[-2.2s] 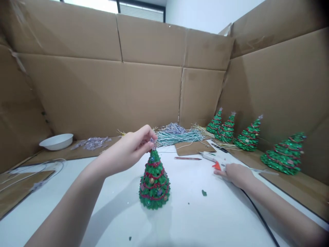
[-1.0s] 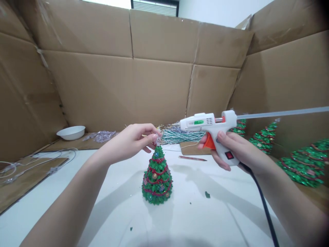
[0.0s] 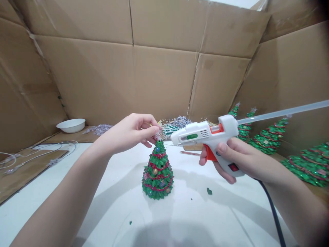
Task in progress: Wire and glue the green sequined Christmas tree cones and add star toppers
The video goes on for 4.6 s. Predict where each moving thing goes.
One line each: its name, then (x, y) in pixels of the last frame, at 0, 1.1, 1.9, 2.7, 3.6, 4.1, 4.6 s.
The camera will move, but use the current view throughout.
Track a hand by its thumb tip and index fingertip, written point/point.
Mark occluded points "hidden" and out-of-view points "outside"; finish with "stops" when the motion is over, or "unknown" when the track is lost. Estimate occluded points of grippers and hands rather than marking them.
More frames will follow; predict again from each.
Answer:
white hot glue gun: (213, 137) (209, 163) (206, 149) (211, 141) (230, 146) stops
right hand: (214, 145)/(203, 162) (208, 177)/(202, 172) (213, 158)/(200, 165) (214, 148)/(197, 160) (233, 146)/(220, 154) stops

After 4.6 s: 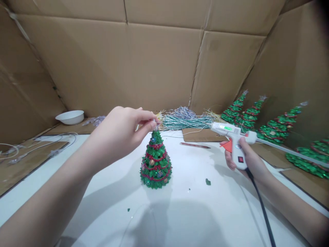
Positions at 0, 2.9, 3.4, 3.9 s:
white hot glue gun: (234, 137) (239, 152) (237, 152) (243, 155)
right hand: (238, 137)/(223, 145) (234, 150)/(241, 163) (233, 151)/(245, 159) (188, 126)/(185, 132)

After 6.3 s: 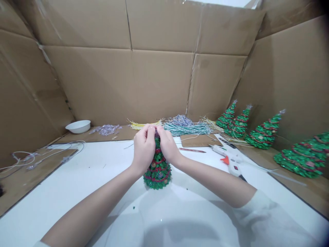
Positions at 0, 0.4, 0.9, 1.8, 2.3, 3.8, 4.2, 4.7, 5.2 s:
left hand: (154, 127)/(162, 132) (154, 128)/(163, 126) (155, 130)/(166, 130) (123, 104)/(135, 109) (156, 147)/(156, 136) (157, 149)/(154, 132) (157, 150)/(154, 131) (155, 150)/(154, 132) (156, 145)/(155, 134)
right hand: (158, 126)/(154, 139) (157, 126)/(154, 138) (158, 128)/(155, 141) (172, 102)/(151, 119) (154, 133)/(152, 133) (160, 139)/(151, 132) (162, 151)/(153, 130) (155, 174)/(154, 128) (151, 171)/(154, 129)

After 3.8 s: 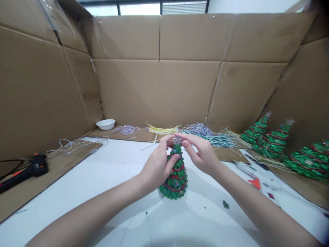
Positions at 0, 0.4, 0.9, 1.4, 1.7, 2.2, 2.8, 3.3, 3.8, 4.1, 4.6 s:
left hand: (177, 154)/(176, 136) (177, 155)/(177, 135) (176, 155)/(176, 136) (177, 150)/(177, 139) (177, 149)/(177, 141) (175, 150)/(178, 139) (174, 149)/(177, 137) (171, 127)/(173, 123) (173, 130)/(180, 122) (175, 129)/(178, 121) (176, 130)/(180, 123)
right hand: (183, 144)/(173, 135) (184, 157)/(176, 134) (174, 180)/(176, 132) (170, 176)/(177, 133) (170, 173)/(177, 133) (173, 168)/(177, 134) (170, 165)/(177, 134) (186, 128)/(179, 131) (181, 130)/(174, 134) (181, 130)/(175, 131) (181, 130)/(174, 137)

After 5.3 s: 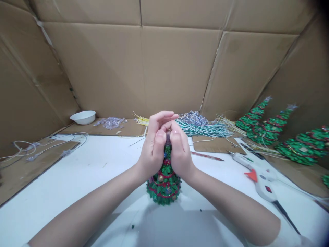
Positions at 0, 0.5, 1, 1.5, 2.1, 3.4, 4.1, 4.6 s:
left hand: (165, 129)/(173, 116) (165, 128)/(174, 110) (152, 113)/(151, 121) (157, 120)/(155, 130) (159, 119)/(149, 137) (152, 111)/(150, 133) (157, 112)/(156, 133) (164, 128)/(169, 122)
right hand: (171, 128)/(163, 136) (169, 126)/(158, 138) (181, 111)/(161, 136) (166, 149)/(168, 149) (169, 147)/(168, 147) (189, 128)/(178, 133) (176, 127)/(171, 132) (169, 129)/(160, 132)

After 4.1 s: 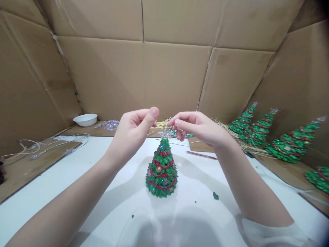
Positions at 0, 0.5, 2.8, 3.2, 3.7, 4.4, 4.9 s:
pale gold wire ties: hidden hidden (222, 125) (219, 124) (210, 120) (212, 121) (217, 121)
left hand: (157, 108)/(155, 127) (162, 124)/(166, 120) (170, 141)/(172, 131) (170, 142)/(172, 131) (171, 141)/(174, 131) stops
right hand: (172, 123)/(168, 128) (166, 125)/(159, 128) (212, 130)/(212, 126) (213, 128)/(213, 125) (217, 120)/(216, 118) (223, 117)/(223, 116) (225, 119)/(225, 117)

